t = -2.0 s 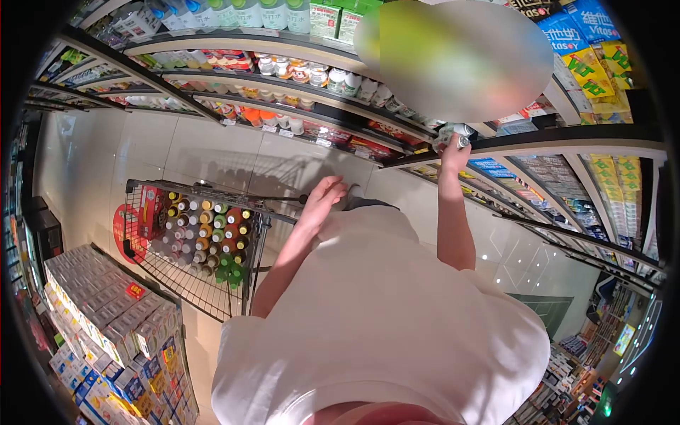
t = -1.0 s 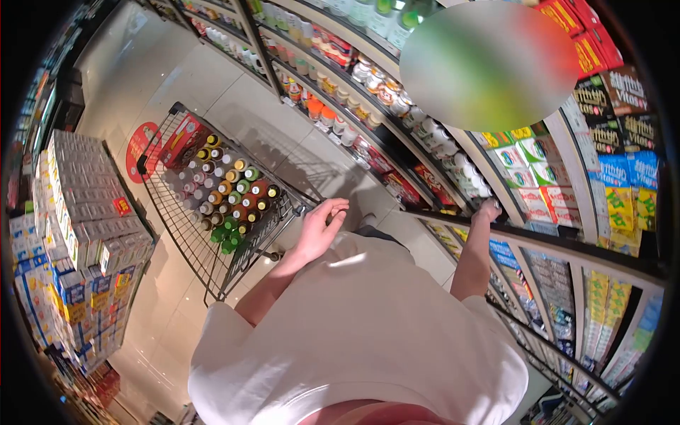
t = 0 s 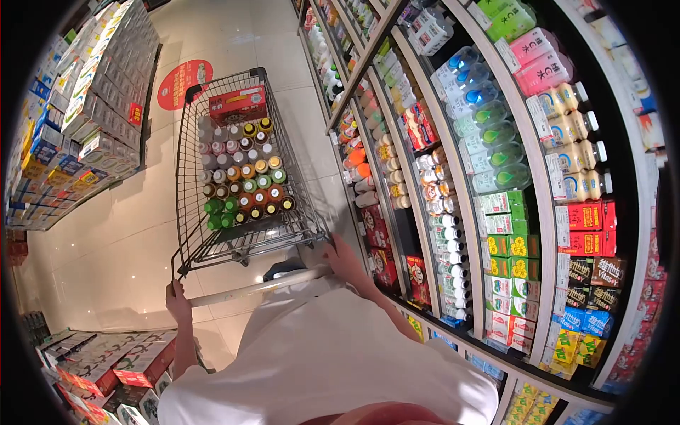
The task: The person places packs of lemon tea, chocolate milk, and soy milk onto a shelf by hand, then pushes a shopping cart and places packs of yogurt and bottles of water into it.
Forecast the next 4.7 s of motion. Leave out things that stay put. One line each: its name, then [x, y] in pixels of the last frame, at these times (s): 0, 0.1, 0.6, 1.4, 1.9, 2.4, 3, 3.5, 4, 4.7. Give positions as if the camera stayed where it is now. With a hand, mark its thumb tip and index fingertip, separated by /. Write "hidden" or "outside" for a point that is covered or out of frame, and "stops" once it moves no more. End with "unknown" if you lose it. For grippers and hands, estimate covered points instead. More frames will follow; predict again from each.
wire shopping cart: [242, 175] [241, 172] [229, 167] [231, 143] [237, 122] [240, 115] [242, 111] [244, 125] [248, 129] [248, 129]
left hand: [176, 281]/[180, 283] [175, 278]/[178, 280] [170, 264]/[174, 264] [168, 228]/[172, 231] [165, 202]/[168, 209] [161, 187]/[164, 195] [170, 176]/[175, 184] [216, 204]/[217, 214] [231, 201]/[232, 203] [240, 201]/[237, 204]
right hand: [328, 245]/[329, 237] [326, 242]/[328, 234] [322, 221]/[323, 215] [321, 174]/[316, 176] [315, 150]/[310, 158] [315, 136]/[311, 145] [325, 129]/[327, 131] [343, 155]/[341, 162] [334, 172]/[338, 175] [345, 178]/[350, 182]

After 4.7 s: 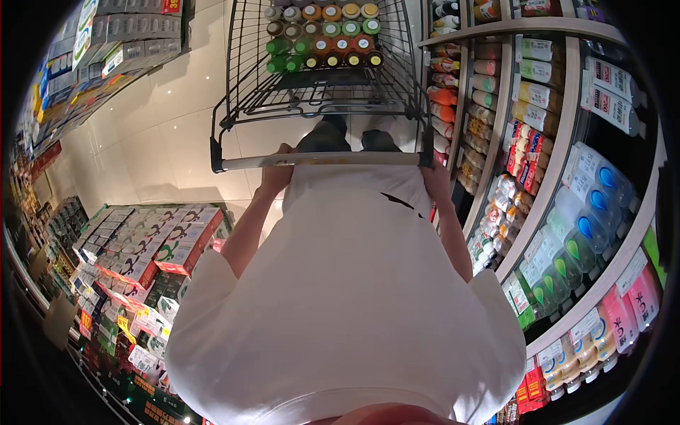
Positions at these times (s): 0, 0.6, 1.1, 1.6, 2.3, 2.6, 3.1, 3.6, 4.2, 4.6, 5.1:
wire shopping cart: [323, 53] [323, 53] [313, 30] [320, 24] [322, 26] [329, 16] stops
water bottle with white and pink label: outside outside outside outside outside [271, 22] [433, 115] [518, 148] hidden hidden hidden
left hand: [296, 155]/[292, 155] [283, 178]/[291, 169] outside outside outside outside [442, 130]/[450, 62] [508, 203]/[532, 154] unknown
right hand: [422, 164]/[426, 164] [439, 122]/[444, 113] [420, 121]/[429, 118] [423, 124]/[429, 123] [417, 123]/[435, 114] [292, 90]/[325, 28] [459, 162]/[445, 96] [535, 182]/[528, 136] [517, 173]/[517, 155] [476, 178]/[477, 162] [479, 177]/[481, 162]

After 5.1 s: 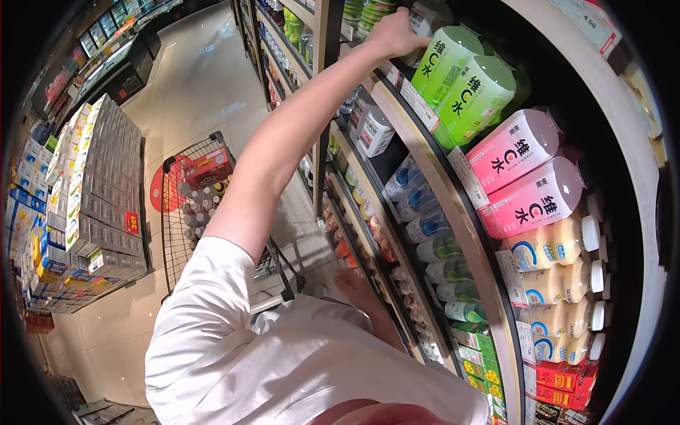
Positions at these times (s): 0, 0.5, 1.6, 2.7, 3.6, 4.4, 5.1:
wire shopping cart: [218, 218] [218, 218] [224, 230] stops
water bottle with white and pink label: hidden hidden [183, 191] [157, 207] [311, 27] [394, 20] [394, 43]
left hand: [434, 45]/[404, 19] [312, 149]/[313, 136] [181, 190]/[180, 185] [134, 188]/[140, 180] [340, 59]/[301, 14] [405, 33]/outside [432, 19]/outside
right hand: [336, 281]/[337, 271] [308, 279]/[308, 266] [279, 269]/[288, 266] [192, 248]/[200, 215] [314, 225]/[333, 193] [340, 286]/[347, 270] [347, 290]/[353, 276]

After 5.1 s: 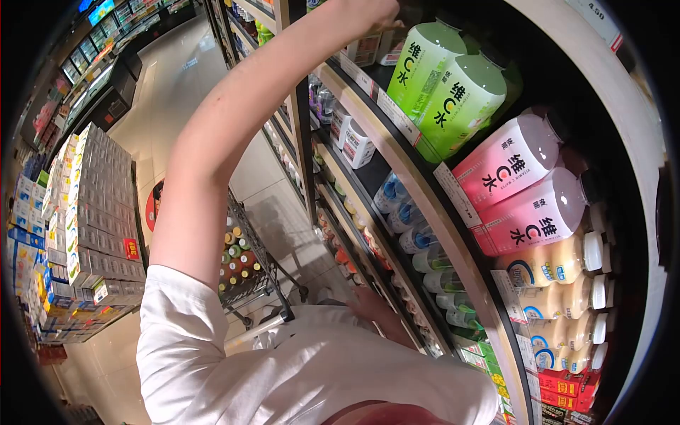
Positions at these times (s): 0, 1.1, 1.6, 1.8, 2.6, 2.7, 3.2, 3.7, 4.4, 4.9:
wire shopping cart: [239, 260] [212, 256] [219, 250] [217, 248] [212, 253] stops
water bottle with white and pink label: [364, 47] [358, 22] stops
water bottle with white and pink label: [192, 220] [192, 220] [193, 220] [194, 219] [166, 238] [180, 255] [286, 234] [318, 236] [356, 14] [389, 27]
left hand: [405, 14]/outside [199, 246]/[189, 233] [191, 220]/[189, 214] [190, 222]/[189, 217] [145, 219]/[152, 212] [158, 226]/[165, 219] [244, 243]/[250, 213] [319, 264]/[306, 225] [368, 38]/[333, 1] [388, 62]/[357, 19]
right hand: [347, 304]/[351, 288] [271, 299]/[282, 285] [284, 293]/[294, 287] [283, 292]/[292, 288] [251, 275]/[267, 256] [223, 265]/[233, 251] [300, 247]/[261, 249] [356, 241]/[312, 244] [337, 261]/[326, 259] [342, 258]/[333, 256]

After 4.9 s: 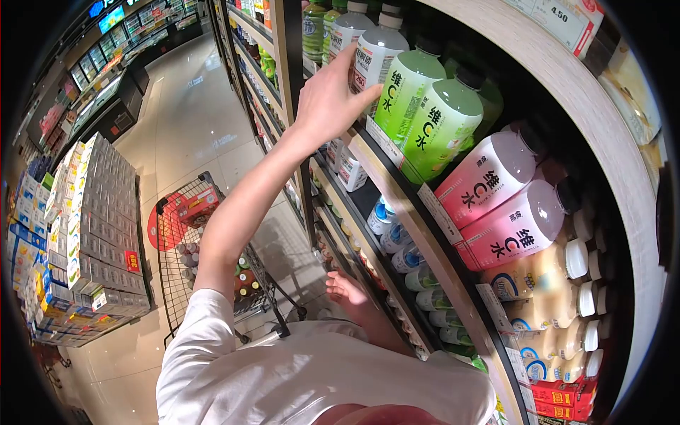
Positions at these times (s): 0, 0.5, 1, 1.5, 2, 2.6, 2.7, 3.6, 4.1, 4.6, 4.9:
wire shopping cart: [218, 260] [218, 260] [218, 260] [212, 273] [216, 271] [221, 273] [220, 275] [212, 267] stops
water bottle with white and pink label: [378, 55] [394, 52] [397, 68] [397, 68] [397, 68] [397, 68] [397, 68] [397, 68] [397, 68] hidden hidden
water bottle with white and green label: [203, 232] [203, 232] [203, 232] [203, 232] [203, 232] [194, 231] [189, 230] [253, 288] [260, 173] [361, 49] [376, 61]
left hand: [376, 89]/[349, 48] [380, 91]/[371, 82] [287, 184]/[293, 178] [196, 240]/[194, 236] [195, 233]/[195, 230] [192, 227]/[189, 223] [187, 223]/[183, 220] [218, 263]/[223, 251] [275, 201]/[235, 162] [375, 78]/[335, 39] [377, 88]/[350, 45]
right hand: [337, 277]/[329, 275] [331, 279]/[325, 279] [306, 288]/[304, 286] [278, 315]/[286, 306] [281, 312]/[290, 308] [285, 312]/[292, 307] [285, 312]/[292, 307] [263, 303]/[261, 296] [329, 269]/[332, 244] [330, 296]/[325, 285] [329, 292]/[323, 283]

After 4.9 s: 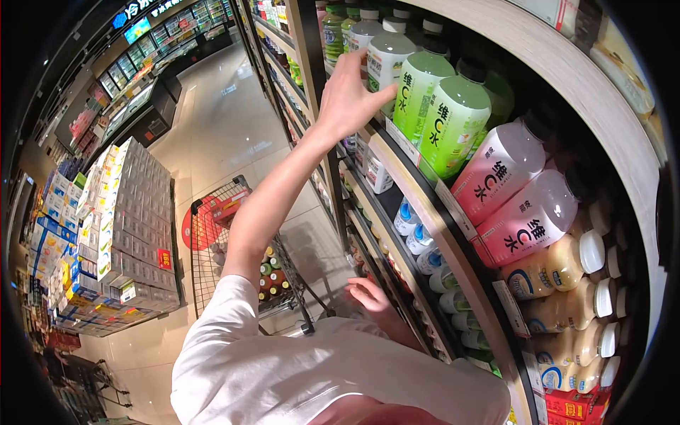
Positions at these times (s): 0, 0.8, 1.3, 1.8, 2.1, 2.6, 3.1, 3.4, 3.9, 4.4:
wire shopping cart: [246, 260] [246, 260] [243, 274] [240, 258] [240, 242] [240, 215] [246, 196] [246, 191] [243, 180] [238, 165]
water bottle with white and green label: [389, 64] [374, 84] stops
left hand: [391, 89]/[364, 50] [230, 321]/[214, 308] [188, 353]/[192, 355] [184, 325]/[186, 330] [184, 298]/[183, 302] [187, 265]/[188, 270] [192, 241]/[192, 250] [196, 235]/[194, 244] [193, 219]/[193, 225] [189, 198]/[189, 202]
right hand: [352, 290]/[347, 281] [318, 297]/[315, 290] [287, 315]/[285, 297] [279, 295]/[278, 278] [279, 266]/[280, 250] [285, 214]/[289, 213] [291, 190]/[293, 190] [290, 180]/[293, 179] [282, 173]/[286, 172] [267, 152]/[275, 151]

